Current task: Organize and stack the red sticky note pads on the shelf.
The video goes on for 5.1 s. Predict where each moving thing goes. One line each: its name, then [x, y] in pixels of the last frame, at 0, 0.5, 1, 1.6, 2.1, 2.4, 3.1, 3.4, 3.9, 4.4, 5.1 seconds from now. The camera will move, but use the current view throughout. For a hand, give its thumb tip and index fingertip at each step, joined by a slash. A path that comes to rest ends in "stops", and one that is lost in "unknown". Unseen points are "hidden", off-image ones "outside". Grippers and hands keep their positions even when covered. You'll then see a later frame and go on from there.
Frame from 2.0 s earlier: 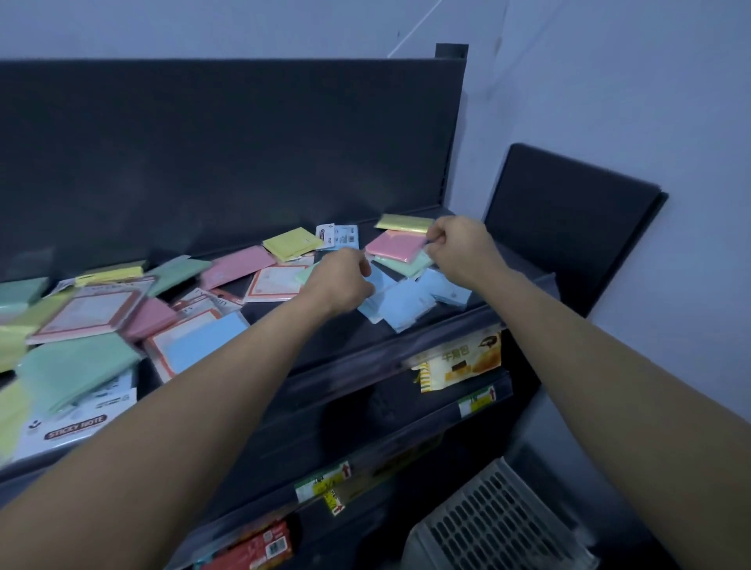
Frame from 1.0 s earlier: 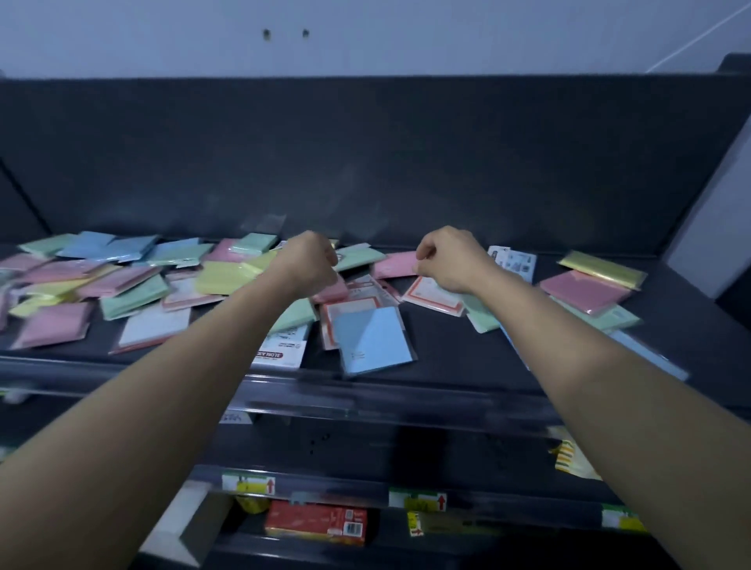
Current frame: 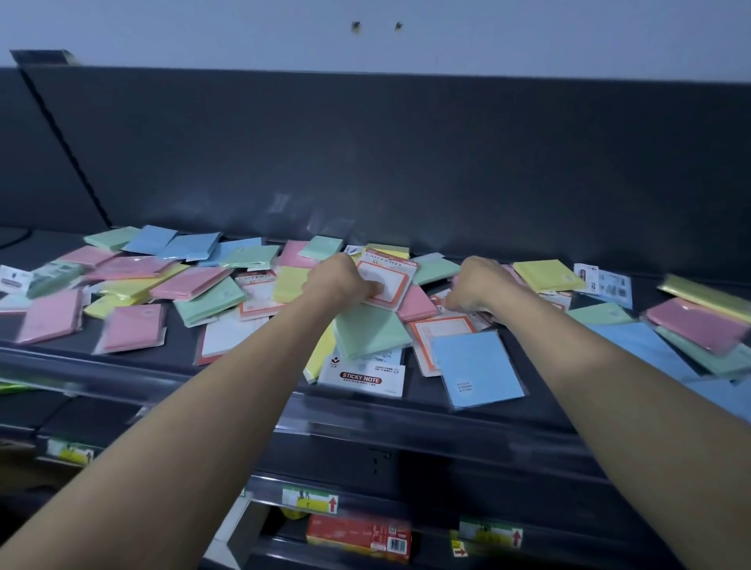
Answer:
orange-bordered University note pad: [383, 280] [300, 246] [167, 264] [149, 282] [134, 293] [126, 298] [140, 309] [135, 308] [109, 323] stops
orange-bordered University note pad: [258, 295] [258, 295] [258, 295] [258, 295] [260, 297] [254, 297] [240, 300] [230, 302] [287, 284] [322, 282] [366, 293]
red and white sticky note pack: [229, 335] [229, 335] [229, 335] [229, 335] [229, 335] [229, 335] [229, 335] [229, 335] [229, 335] [229, 335] [280, 322]
left hand: [383, 282]/[353, 285] [296, 264]/[286, 262] [168, 291]/[154, 280] [153, 299]/[140, 294] [141, 306]/[128, 298] [145, 310]/[125, 312] [171, 310]/[138, 294] [175, 315]/[159, 320] [284, 333]/[219, 319] [290, 316]/[235, 309] [304, 317]/[241, 305]
right hand: [453, 299]/[464, 298] [384, 257]/[380, 259] [253, 302]/[249, 290] [235, 310]/[300, 275] [231, 315]/[289, 287] [240, 317]/[285, 292] [239, 302]/[269, 295] [216, 297]/[252, 302] [286, 313]/[330, 280] [350, 276]/[359, 267] [397, 283]/[403, 273]

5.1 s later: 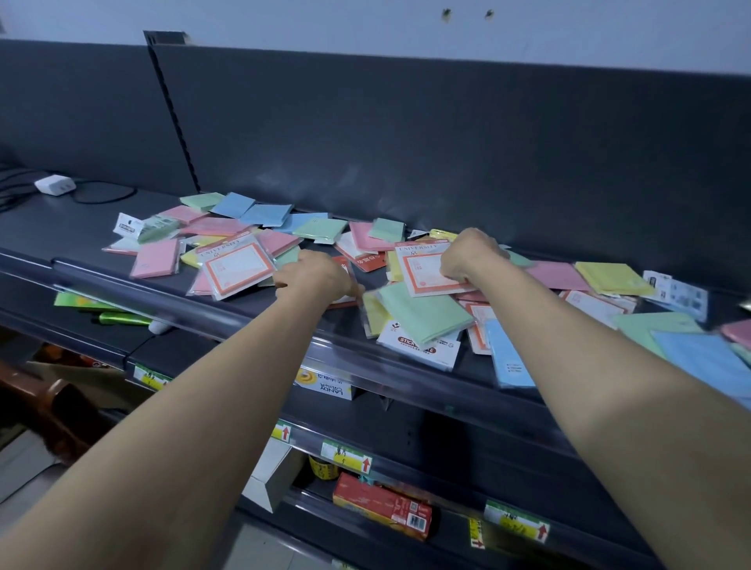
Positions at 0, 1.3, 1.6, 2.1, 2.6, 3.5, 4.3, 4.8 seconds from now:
red and white sticky note pack: [344, 288] [320, 266] [286, 227] [285, 220] [289, 227] [295, 210] [625, 202] hidden
red and white sticky note pack: [358, 250] [358, 250] [358, 250] [358, 250] [358, 250] [360, 254] [696, 250] hidden
left hand: [364, 288]/[308, 270] [308, 260]/[303, 250] [273, 233]/[270, 219] [276, 224]/[268, 212] [279, 230]/[271, 220] [283, 220]/[273, 208] [586, 231]/[586, 201] unknown
right hand: [456, 265]/[462, 258] [356, 257]/[381, 249] [352, 264]/[375, 247] [380, 249]/[375, 238] [380, 248]/[373, 243] [407, 228]/[396, 230] outside unknown

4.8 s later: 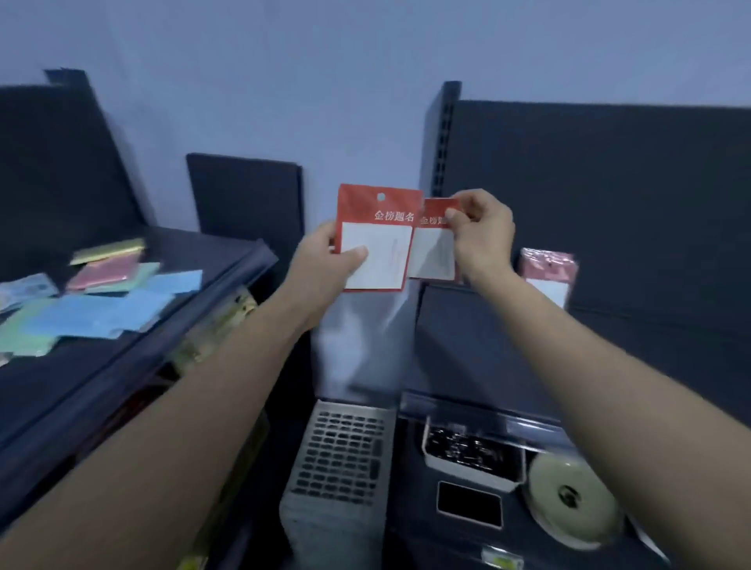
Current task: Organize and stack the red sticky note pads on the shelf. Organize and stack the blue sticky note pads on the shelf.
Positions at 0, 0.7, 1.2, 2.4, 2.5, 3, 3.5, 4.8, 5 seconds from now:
red and white sticky note pack: [377, 237] [529, 291] [540, 302] [548, 300] stops
red and white sticky note pack: [435, 240] [567, 298] [572, 295] hidden hidden hidden hidden hidden hidden
small blue sticky note pad: [135, 311] [135, 311] [135, 311] [135, 311] [135, 311] [135, 311] [135, 311] [109, 252] [115, 252]
large blue sticky note pad: [76, 316] [76, 316] [76, 316] [76, 316] [76, 316] [76, 316] [76, 316] [123, 309] [119, 305]
left hand: [360, 250]/[365, 227] [525, 296]/[524, 281] [531, 306]/[535, 293] [511, 275]/[506, 265] [483, 262]/[481, 254] [156, 315]/[163, 304] outside [128, 319]/[64, 321] [123, 320]/[41, 305]
right hand: [451, 210]/[444, 202] [579, 284]/[580, 280] [577, 280]/[578, 276] [560, 241]/[545, 234] [522, 232]/[508, 225] [222, 244]/[211, 240] [131, 289]/[136, 280] [116, 240]/[118, 233] [123, 238]/[124, 230]

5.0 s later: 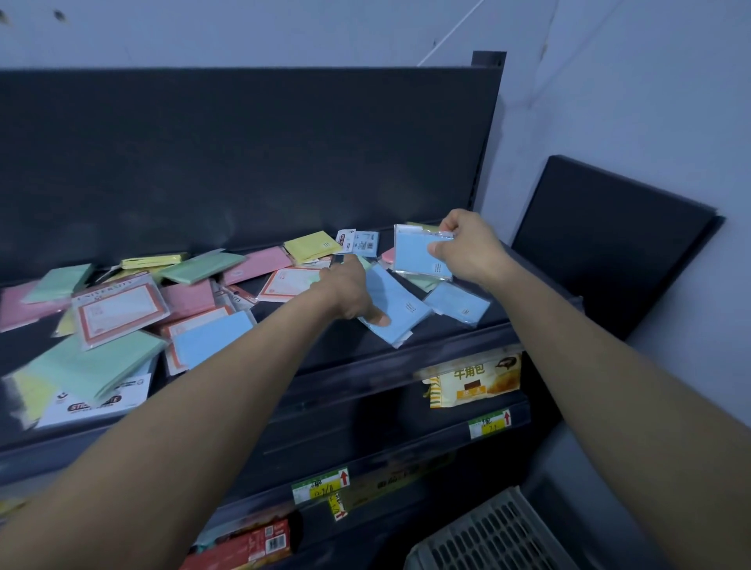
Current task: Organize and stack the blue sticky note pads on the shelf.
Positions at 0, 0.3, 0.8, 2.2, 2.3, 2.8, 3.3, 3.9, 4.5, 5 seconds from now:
small blue sticky note pad: [421, 253] [430, 250] outside hidden hidden hidden hidden hidden hidden hidden
large blue sticky note pad: [394, 306] [379, 299] [570, 374] hidden hidden hidden hidden hidden hidden hidden
square blue sticky note pad: [211, 338] [211, 338] [211, 338] [211, 338] [211, 338] [211, 338] [211, 338] [211, 338] [211, 338] [238, 343]
left hand: [389, 319]/[351, 269] [363, 287]/[346, 264] [547, 348]/[557, 347] unknown
right hand: [435, 241]/[441, 234] [449, 240]/[456, 236] outside unknown

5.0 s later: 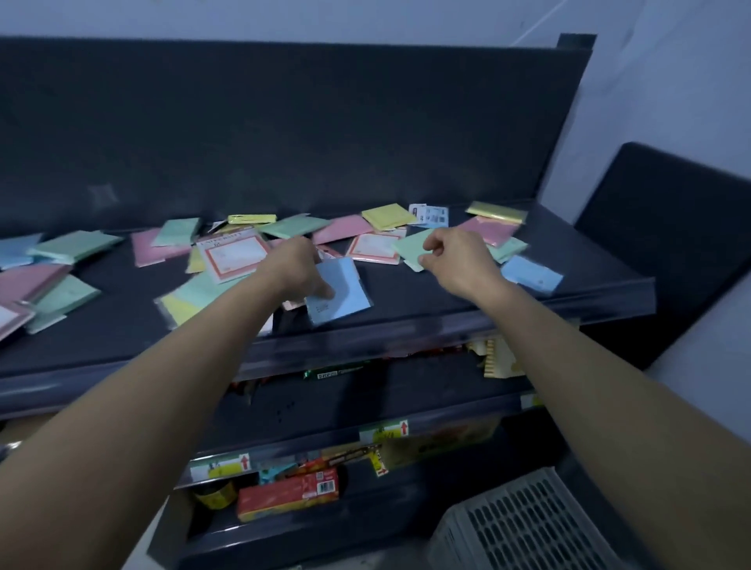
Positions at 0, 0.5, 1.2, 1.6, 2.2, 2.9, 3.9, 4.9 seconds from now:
square blue sticky note pad: [338, 290] [452, 240] [523, 232] outside hidden hidden hidden hidden
small blue sticky note pad: [532, 275] [526, 274] [594, 249] outside hidden hidden hidden hidden
left hand: [331, 294]/[316, 281] [438, 238]/[439, 232] [508, 232]/[511, 221] outside unknown
right hand: [423, 254]/[426, 244] [509, 277]/[543, 264] [589, 250]/[605, 244] outside unknown

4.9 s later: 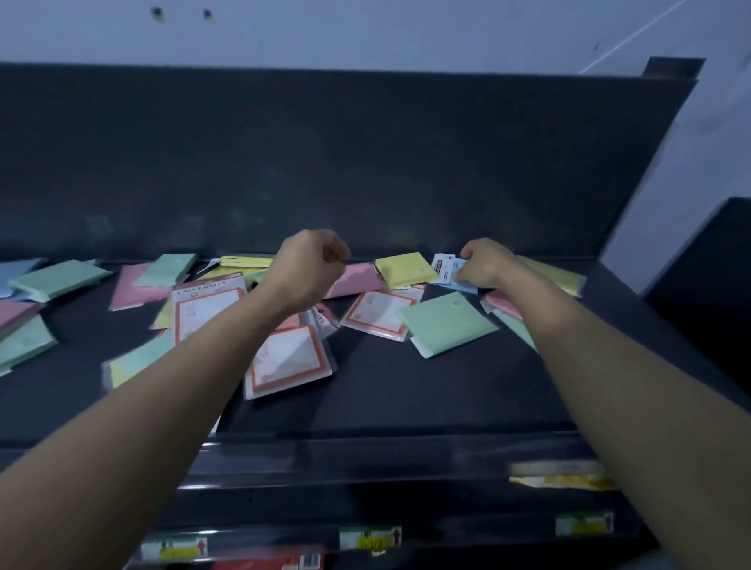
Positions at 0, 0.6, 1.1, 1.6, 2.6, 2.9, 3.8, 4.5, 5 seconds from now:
blue sticky note pad with label: [455, 273] [466, 243] [273, 246] [178, 255] [22, 232] [16, 224] [83, 216] hidden hidden
large blue sticky note pad: hidden hidden outside outside outside outside [27, 209] hidden hidden
left hand: [335, 262]/[347, 254] [358, 263]/[369, 256] [190, 301]/[195, 289] [83, 334]/[85, 322] outside outside [28, 217]/outside unknown
right hand: [460, 274]/[463, 270] [476, 230]/[477, 236] [295, 241]/[275, 235] [206, 240]/[186, 243] [66, 220]/[35, 216] [54, 215]/[22, 212] [179, 236]/[174, 197] unknown

